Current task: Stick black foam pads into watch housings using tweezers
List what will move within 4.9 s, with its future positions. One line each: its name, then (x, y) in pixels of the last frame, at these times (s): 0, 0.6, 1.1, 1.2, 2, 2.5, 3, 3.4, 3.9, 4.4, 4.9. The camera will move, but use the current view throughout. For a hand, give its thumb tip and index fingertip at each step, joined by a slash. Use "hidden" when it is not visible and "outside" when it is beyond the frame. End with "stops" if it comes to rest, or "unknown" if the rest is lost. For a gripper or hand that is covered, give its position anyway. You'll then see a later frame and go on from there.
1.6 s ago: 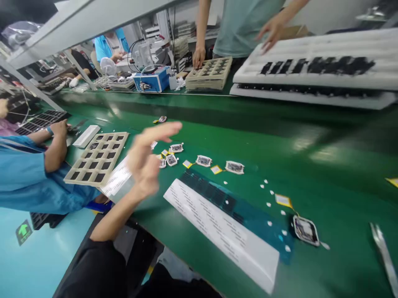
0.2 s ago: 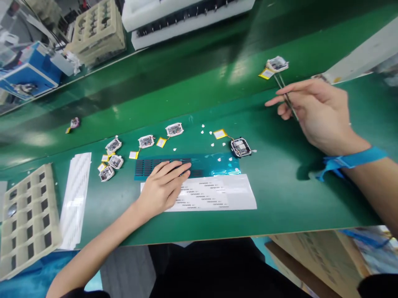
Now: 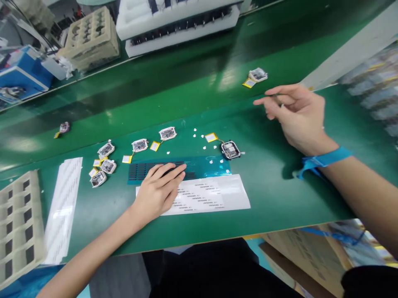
metal tweezers: (278, 101) (254, 93) hidden hidden hidden hidden hidden (227, 212) (232, 199) (232, 194) (226, 197)
white watch housing with battery: (258, 74) (258, 74) (258, 74) (245, 73) (238, 85) (239, 82) (179, 187) (166, 193) (161, 187) (160, 186) (165, 187)
left hand: (178, 182)/(186, 175) (174, 193)/(188, 178) (176, 188)/(189, 176) (174, 187)/(186, 172) unknown
right hand: (262, 101)/(264, 97) (285, 88)/(260, 90) (245, 81)/(255, 70) (241, 81)/(251, 69) (222, 91)/(236, 83) (225, 93)/(238, 84) (190, 177)/(186, 162) (190, 196)/(187, 197) (183, 182)/(176, 181) (187, 177)/(179, 182) (187, 177)/(175, 181)

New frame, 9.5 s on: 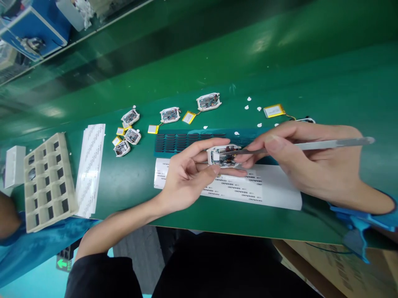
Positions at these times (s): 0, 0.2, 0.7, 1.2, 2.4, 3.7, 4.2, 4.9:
metal tweezers: (305, 147) (302, 145) (295, 164) (296, 132) (359, 164) hidden hidden (275, 234)
white watch housing with battery: (224, 156) (225, 155) (221, 157) (230, 156) (238, 187) (209, 152) (211, 153) (213, 157)
black foam pad: hidden hidden hidden hidden (249, 124) hidden hidden (220, 168)
left hand: (226, 166)/(230, 143) (227, 166)/(229, 143) (220, 158)/(223, 147) (221, 154)/(227, 152) (233, 186)/(246, 189) (226, 152)/(198, 162) (234, 153)/(199, 167) (220, 157)/(201, 170)
right hand: (257, 135)/(248, 151) (257, 134)/(246, 150) (252, 155)/(236, 158) (260, 140)/(260, 152) (284, 137)/(269, 127) unknown

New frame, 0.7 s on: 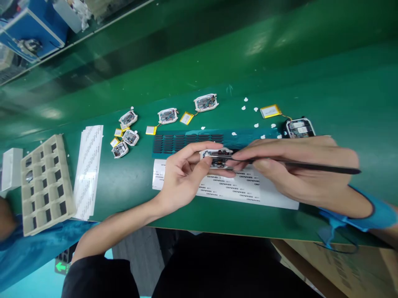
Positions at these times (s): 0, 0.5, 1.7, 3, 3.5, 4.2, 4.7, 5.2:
metal tweezers: (289, 164) (290, 132) (350, 163) hidden hidden (271, 234) (284, 230) (292, 211)
white watch housing with battery: (216, 158) (225, 157) (235, 187) (205, 153) (207, 154) (209, 158) (211, 158) (205, 153)
black foam pad: hidden hidden (244, 125) hidden hidden (217, 168) hidden hidden
left hand: (217, 159)/(220, 147) (218, 155)/(223, 152) (230, 186)/(242, 190) (222, 153)/(195, 163) (229, 154)/(196, 168) (217, 158)/(198, 171) (221, 160)/(197, 172) (222, 153)/(201, 161)
right hand: (247, 155)/(232, 159) (255, 140)/(255, 153) (278, 138)/(263, 128) unknown

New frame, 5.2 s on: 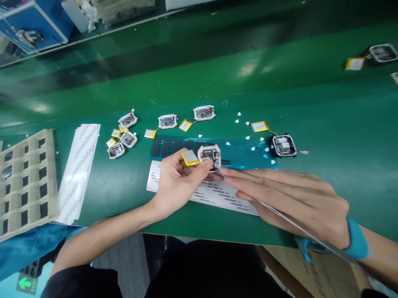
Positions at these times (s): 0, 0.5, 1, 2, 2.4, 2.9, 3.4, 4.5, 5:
metal tweezers: (283, 216) (352, 242) (313, 225) (265, 204) (267, 208) (264, 205) (261, 206) (255, 218) (273, 171)
white watch housing with battery: (209, 157) (158, 75) (135, 88) stops
white watch housing with battery: (204, 113) (204, 113) (205, 112) (229, 177) (224, 178) (223, 182) (223, 184) (223, 183) (231, 184)
left hand: (221, 160)/(200, 166) (155, 93)/(149, 83) (203, 116)/(201, 111) (236, 178)/(245, 165) (231, 174)/(242, 171) (236, 180)/(235, 185) (233, 180)/(233, 185) (230, 180)/(220, 178) (238, 186)/(230, 178)
right hand: (245, 189)/(226, 180) (271, 184)/(263, 177) (279, 178)/(260, 169) (242, 176)/(237, 175) (241, 177)/(234, 178) (244, 172)/(238, 173) (245, 171)/(237, 171) (244, 181)/(231, 173) (237, 175)/(236, 181)

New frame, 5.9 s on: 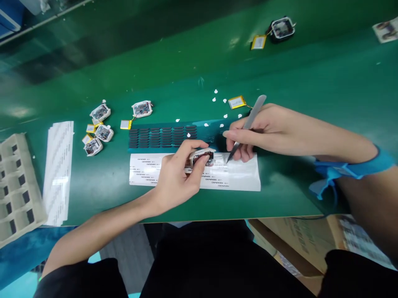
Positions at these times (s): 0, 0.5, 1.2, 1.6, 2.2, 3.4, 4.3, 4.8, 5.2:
metal tweezers: (247, 127) (261, 117) (257, 131) (252, 129) (250, 131) (250, 123) (253, 136) (250, 151) (253, 166)
white watch housing with battery: (201, 158) (202, 159) (205, 171) (206, 170) (207, 173) (192, 143) (204, 150) (208, 155) (187, 124)
left hand: (206, 157)/(206, 148) (206, 158)/(208, 151) (212, 177)/(223, 160) (213, 178)/(224, 159) (212, 180)/(222, 168) (195, 141)/(201, 136) (204, 153)/(207, 151) (204, 153)/(206, 155) (180, 130)/(188, 129)
right hand: (220, 140)/(238, 162) (235, 126)/(239, 151) (222, 139)/(223, 157) (217, 138)/(220, 161) (218, 141)/(221, 160) (221, 129)/(228, 151) (220, 143)/(210, 149) (227, 149)/(208, 152) unknown

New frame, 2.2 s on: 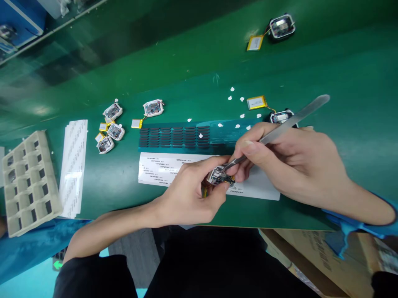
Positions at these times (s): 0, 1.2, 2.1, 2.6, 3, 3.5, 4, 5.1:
metal tweezers: (275, 133) (276, 124) (277, 139) (274, 156) (278, 173) (284, 201) (259, 209) (254, 211)
white watch housing with battery: (220, 176) (206, 145) (218, 152) (222, 158) (202, 125) (197, 136) (197, 143) (200, 147)
black foam pad: hidden hidden hidden (223, 147) (216, 148) (207, 150) (201, 158) hidden
left hand: (227, 185)/(238, 173) (211, 143)/(217, 137) (218, 155)/(221, 153) (218, 155)/(220, 157) (195, 131)/(202, 130) (207, 137)/(189, 144) (208, 143)/(187, 151) (205, 149)/(190, 155)
right hand: (236, 144)/(238, 165) (240, 131)/(246, 154) (237, 145)/(225, 152) (246, 152)/(223, 155) unknown

